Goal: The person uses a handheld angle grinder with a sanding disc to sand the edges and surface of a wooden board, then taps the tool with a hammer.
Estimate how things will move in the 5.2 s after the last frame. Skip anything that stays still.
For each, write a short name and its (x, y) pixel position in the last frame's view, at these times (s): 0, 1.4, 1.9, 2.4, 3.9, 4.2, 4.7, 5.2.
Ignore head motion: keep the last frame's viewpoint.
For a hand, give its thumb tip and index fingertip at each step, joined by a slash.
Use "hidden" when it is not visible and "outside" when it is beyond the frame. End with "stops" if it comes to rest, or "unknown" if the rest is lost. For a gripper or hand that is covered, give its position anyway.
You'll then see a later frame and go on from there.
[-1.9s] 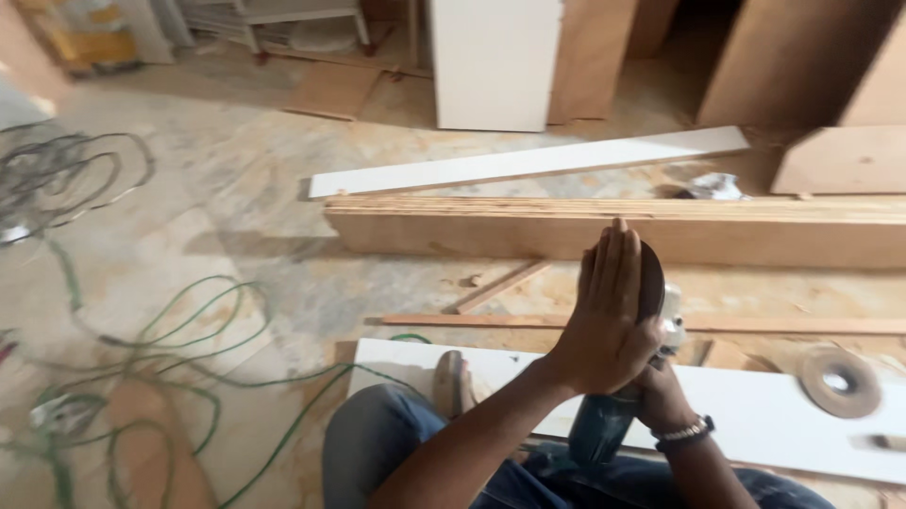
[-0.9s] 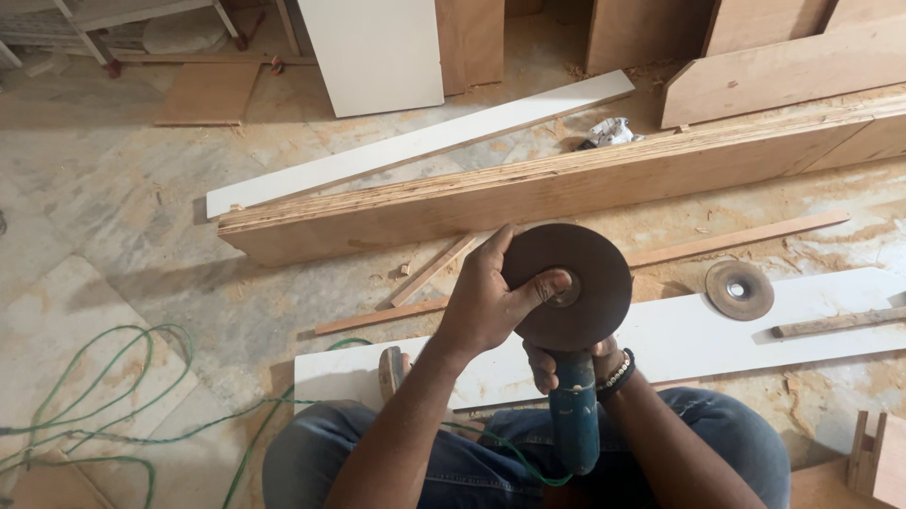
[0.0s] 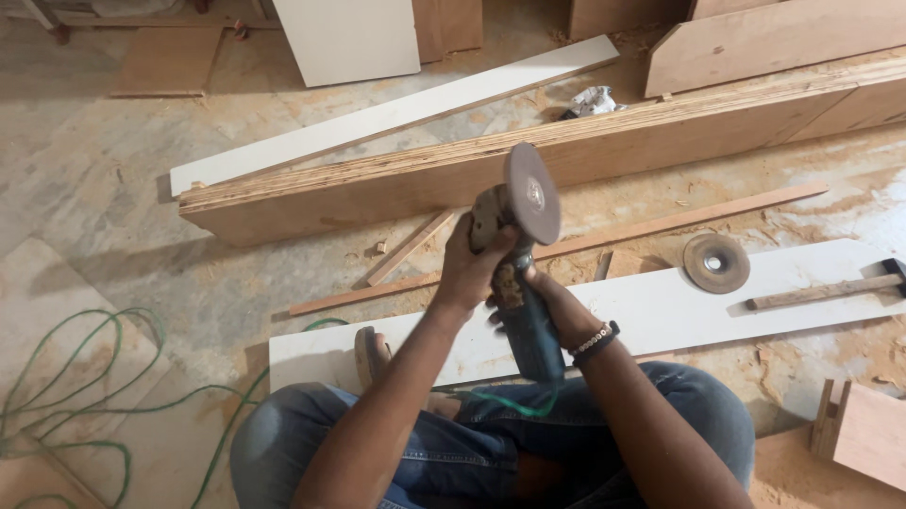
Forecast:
blue angle grinder with sanding disc: (520, 276) (551, 347) (560, 349) (573, 353) (547, 353) (534, 332) (523, 326) (524, 339)
left hand: (508, 233)/(502, 217) (525, 283)/(566, 292) (553, 328)/(566, 312) (562, 330)/(579, 314) (539, 299)/(551, 304) (513, 288)/(546, 299) (487, 288)/(519, 299) (497, 300)/(529, 309)
right hand: (531, 276)/(493, 286) (622, 229)/(594, 241) (638, 233)/(590, 273) (665, 247)/(634, 292) (617, 237)/(610, 267) (604, 239)/(598, 266) (628, 266)/(567, 279) (635, 255)/(595, 293)

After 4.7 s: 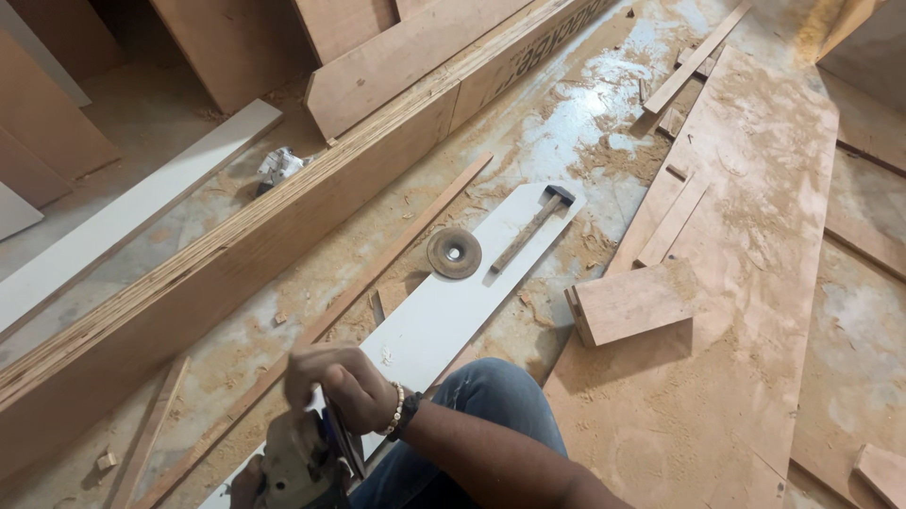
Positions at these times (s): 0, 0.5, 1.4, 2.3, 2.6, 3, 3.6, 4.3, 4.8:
blue angle grinder with sanding disc: (302, 464) (316, 466) (318, 483) (248, 451) (254, 421) (314, 317) (350, 299) (347, 282) (338, 280)
long stack of plywood boards: (304, 219) (304, 219) (304, 219) (304, 219) (304, 219) (304, 219) (238, 261) (277, 232) (280, 271)
left hand: (250, 435)/(299, 413) (270, 438)/(316, 415) (237, 443)/(322, 422) (228, 444)/(289, 428) (231, 421)/(300, 415) (344, 412)/(333, 407) (202, 385)/(136, 355) (161, 348)/(113, 322) (190, 375)/(144, 340)
right hand: (342, 372)/(307, 403) (364, 327)/(354, 378) (331, 318)/(344, 352) (296, 369)/(306, 413) (286, 376)/(284, 431) (339, 298)/(295, 316) (384, 270)/(334, 283) (377, 256)/(334, 269) (378, 253)/(327, 262)

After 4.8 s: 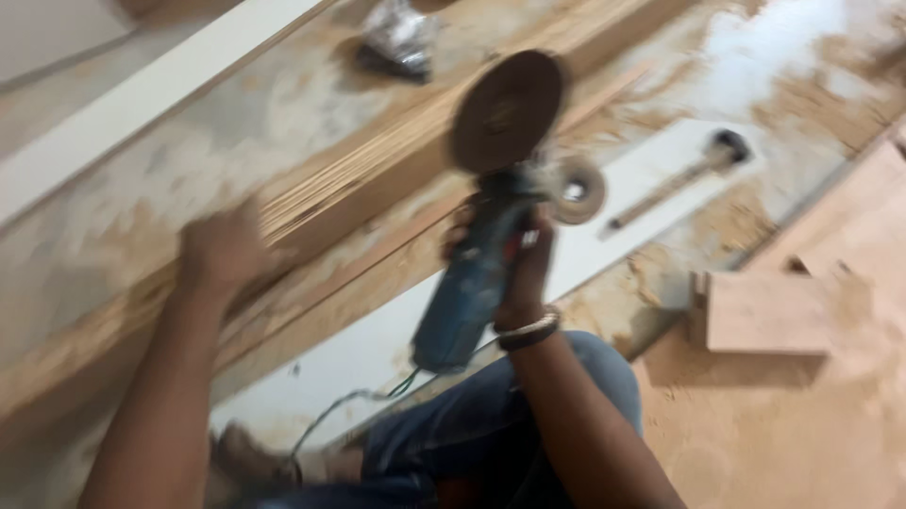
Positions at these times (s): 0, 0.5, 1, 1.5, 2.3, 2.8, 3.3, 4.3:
blue angle grinder with sanding disc: (486, 226) (491, 204) (510, 212) (535, 207) (540, 215) (525, 197) (513, 205) (489, 214)
long stack of plywood boards: (396, 158) (364, 195) (372, 200) stops
short wooden stick: (239, 307) (239, 307) (239, 307) (239, 307) (239, 307) (239, 307) (239, 307) (306, 325)
long thin wooden strip: (411, 229) (411, 229) (411, 229) (411, 229) (429, 225) (423, 236) (452, 279) (452, 279)
wide white laminated board with cut corner: (488, 290) (488, 290) (488, 290) (488, 290) (488, 290) (493, 279) (476, 317) (476, 317)
left hand: (294, 257)/(251, 206) (304, 265)/(259, 230) (381, 316)/(366, 273) (402, 283)/(366, 260) (412, 282)/(361, 255) (428, 290)/(369, 260) (442, 297)/(404, 272) (346, 302)/(340, 294)
right hand: (548, 210)/(475, 195) (542, 190)/(475, 192) (571, 202)/(505, 197) (598, 200)/(526, 194) (596, 205)/(521, 196) (580, 195)/(508, 181) (560, 191)/(499, 181) (540, 201)/(479, 189)

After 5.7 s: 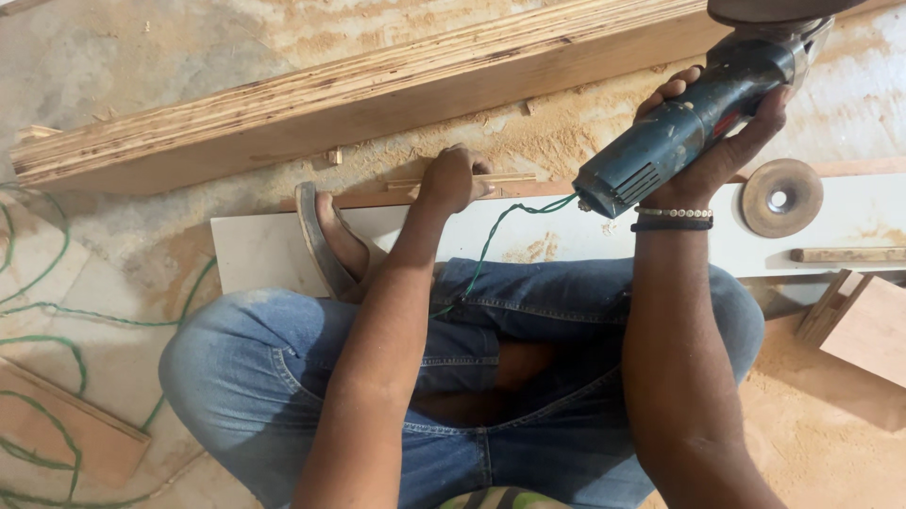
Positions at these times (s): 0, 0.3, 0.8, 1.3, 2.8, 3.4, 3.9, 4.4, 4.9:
blue angle grinder with sanding disc: (701, 110) (700, 110) (693, 110) (689, 111) (702, 109) (691, 112) (680, 114) stops
short wooden stick: (464, 181) (464, 179) (464, 180) (453, 186) (471, 185) (470, 186) (475, 186) (481, 187) (483, 189)
left hand: (492, 189)/(486, 177) (490, 191)/(484, 173) (490, 184)/(483, 175) (446, 204)/(429, 186) (452, 200)/(453, 184) (462, 195)/(454, 189) (462, 198)/(461, 180) (464, 198)/(464, 186) (467, 193)/(467, 190)
right hand: (794, 101)/(711, 73) (788, 102)/(705, 75) (778, 99)/(700, 80) (782, 100)/(704, 79) (794, 95)/(709, 69) (775, 102)/(697, 78) (773, 90)/(700, 68) (754, 90)/(683, 77) (757, 94)/(686, 79)

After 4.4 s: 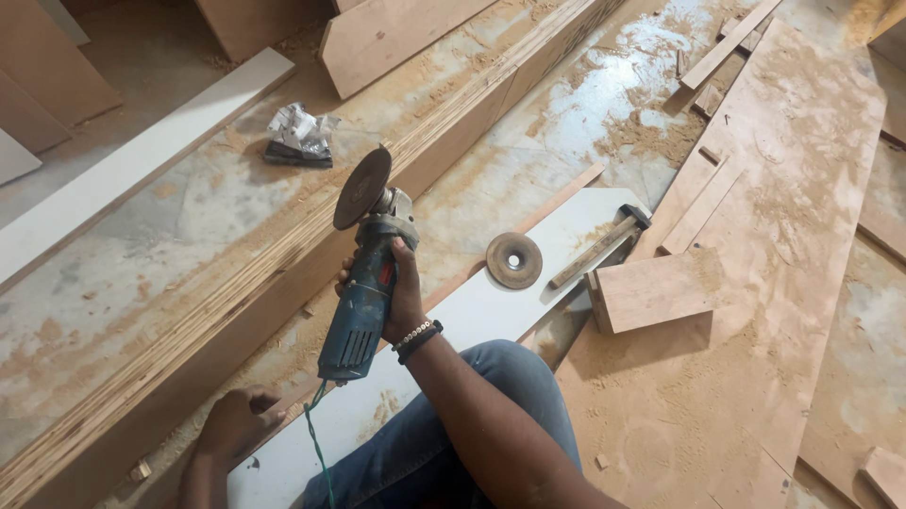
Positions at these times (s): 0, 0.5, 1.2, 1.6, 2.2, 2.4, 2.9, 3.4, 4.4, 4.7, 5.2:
blue angle grinder with sanding disc: (368, 271) (371, 271) (371, 272) (371, 271) (370, 272) (369, 271) (370, 271) (369, 271) (400, 250) stops
right hand: (399, 239)/(360, 250) (402, 240)/(364, 249) (400, 241)/(362, 250) (400, 241)/(363, 249) (398, 243)/(362, 250) (399, 243)/(363, 251) (399, 243)/(364, 252) (400, 242)/(365, 251) (432, 232)/(387, 236) stops

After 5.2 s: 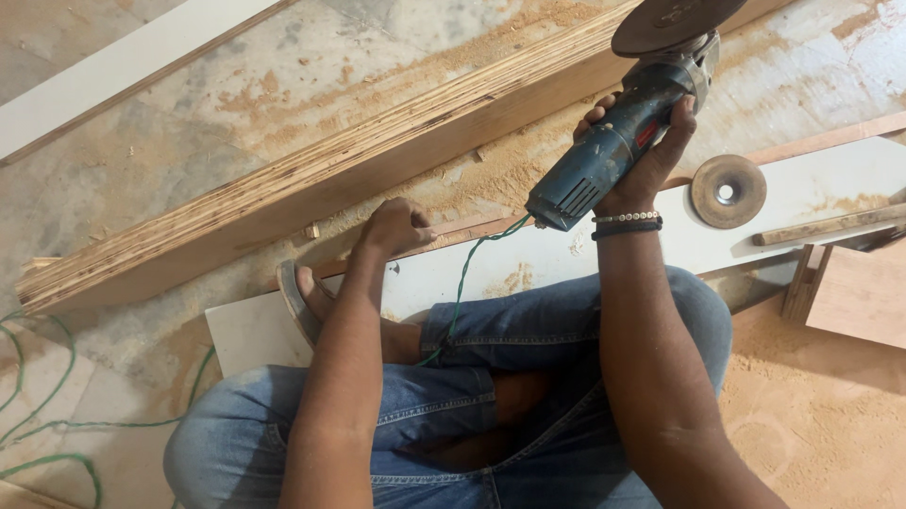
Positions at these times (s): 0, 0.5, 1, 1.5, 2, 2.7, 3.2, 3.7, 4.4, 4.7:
blue angle grinder with sanding disc: (637, 113) (638, 114) (637, 114) (632, 112) (633, 112) (640, 100) (597, 119) (597, 116) (598, 120) (611, 111)
short wooden stick: (443, 228) (445, 227) (446, 228) (447, 226) (444, 226) (414, 178) hidden hidden hidden hidden
left hand: (431, 237)/(424, 231) (435, 238)/(427, 231) (437, 238)/(426, 229) (427, 235)/(428, 224) (418, 224)/(429, 220) (449, 201)/(432, 195) (477, 266)/(465, 239) (413, 206)/(391, 172) (370, 214)/(319, 151) (354, 200)/(277, 160)
right hand: (695, 103)/(629, 91) (694, 105)/(631, 92) (693, 106)/(629, 94) (694, 100)/(626, 90) (696, 98)/(630, 85) (676, 97)/(633, 76) (618, 107)/(586, 85) (630, 101)/(592, 80) (631, 102)/(600, 86) (649, 98)/(605, 82)

